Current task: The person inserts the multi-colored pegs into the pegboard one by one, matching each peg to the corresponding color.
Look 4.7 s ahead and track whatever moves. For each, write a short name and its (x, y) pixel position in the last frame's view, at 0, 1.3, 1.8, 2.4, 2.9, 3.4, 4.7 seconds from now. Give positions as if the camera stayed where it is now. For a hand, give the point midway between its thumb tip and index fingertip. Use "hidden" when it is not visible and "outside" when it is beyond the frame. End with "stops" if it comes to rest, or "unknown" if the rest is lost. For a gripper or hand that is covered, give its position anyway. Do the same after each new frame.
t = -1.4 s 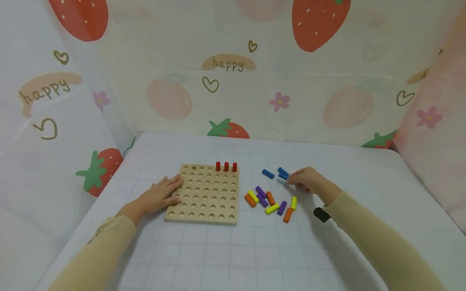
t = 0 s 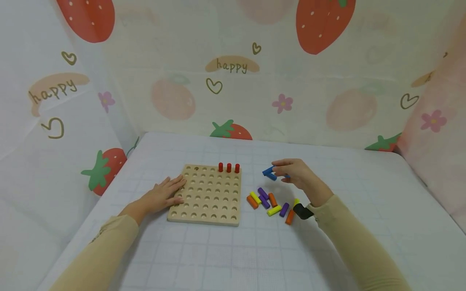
blue peg: (268, 171) (242, 171) (232, 171) (224, 172) (222, 174) stops
right hand: (267, 166) (242, 165) (231, 164) (224, 166) (220, 168) (219, 167) (248, 161)

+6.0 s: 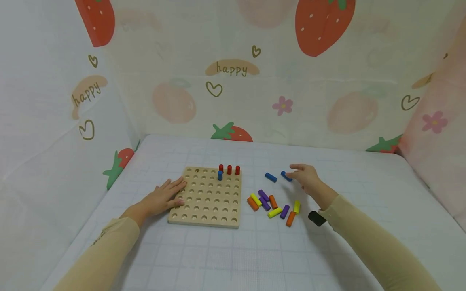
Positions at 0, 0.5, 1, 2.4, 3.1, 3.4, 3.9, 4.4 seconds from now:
blue peg: (286, 176) (286, 176) (285, 176) (286, 170) (271, 172) (264, 173) (254, 174) (243, 174)
right hand: (283, 168) (283, 173) (283, 176) (284, 170) (272, 169) (264, 169) (255, 169) (244, 169)

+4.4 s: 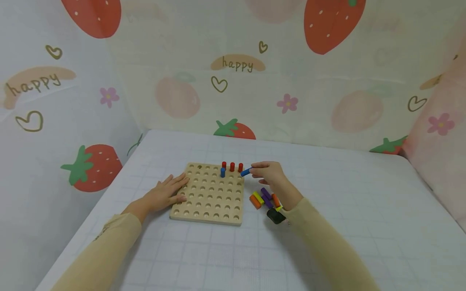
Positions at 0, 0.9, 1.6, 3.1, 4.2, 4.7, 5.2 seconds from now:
blue peg: (246, 172) (235, 173) stops
right hand: (247, 166) (234, 166) (231, 166) (272, 171) stops

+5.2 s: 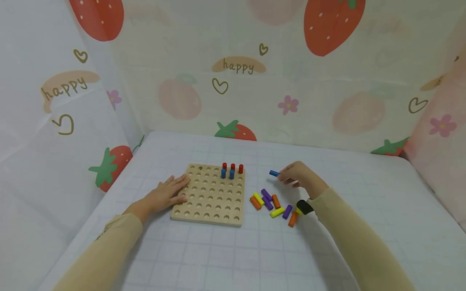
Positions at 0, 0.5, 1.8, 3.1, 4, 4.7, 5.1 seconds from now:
blue peg: (275, 174) (270, 174) (250, 176) (242, 174) stops
right hand: (273, 174) (269, 174) (250, 168) (241, 168) (238, 171) (267, 171) (279, 184)

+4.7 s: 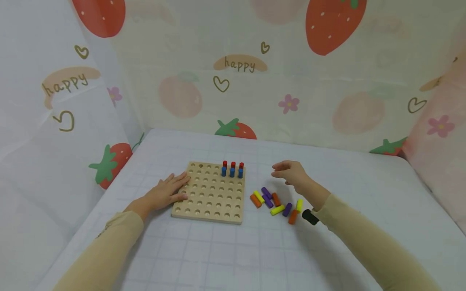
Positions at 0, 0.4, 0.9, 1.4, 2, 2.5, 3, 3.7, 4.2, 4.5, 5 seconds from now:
yellow peg: (299, 205) (299, 205) (299, 205) (299, 204) (297, 201) (288, 187) (271, 177) (245, 174) (234, 176) (228, 178) (225, 179)
right hand: (267, 169) (279, 182) (288, 197) (290, 200) (290, 198) (282, 180) (270, 169) (245, 167) (232, 171) (227, 172) (223, 173)

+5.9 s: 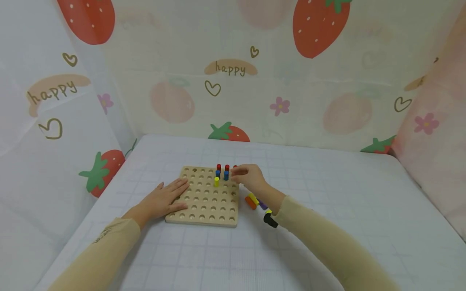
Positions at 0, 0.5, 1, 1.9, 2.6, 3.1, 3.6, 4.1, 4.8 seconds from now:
yellow peg: (268, 211) (268, 211) (268, 211) (272, 211) (272, 211) (271, 210) (269, 200) (263, 187) (248, 180)
right hand: (229, 173) (252, 172) (268, 180) (269, 203) (268, 205) (268, 205) (267, 198) (261, 184) (246, 175)

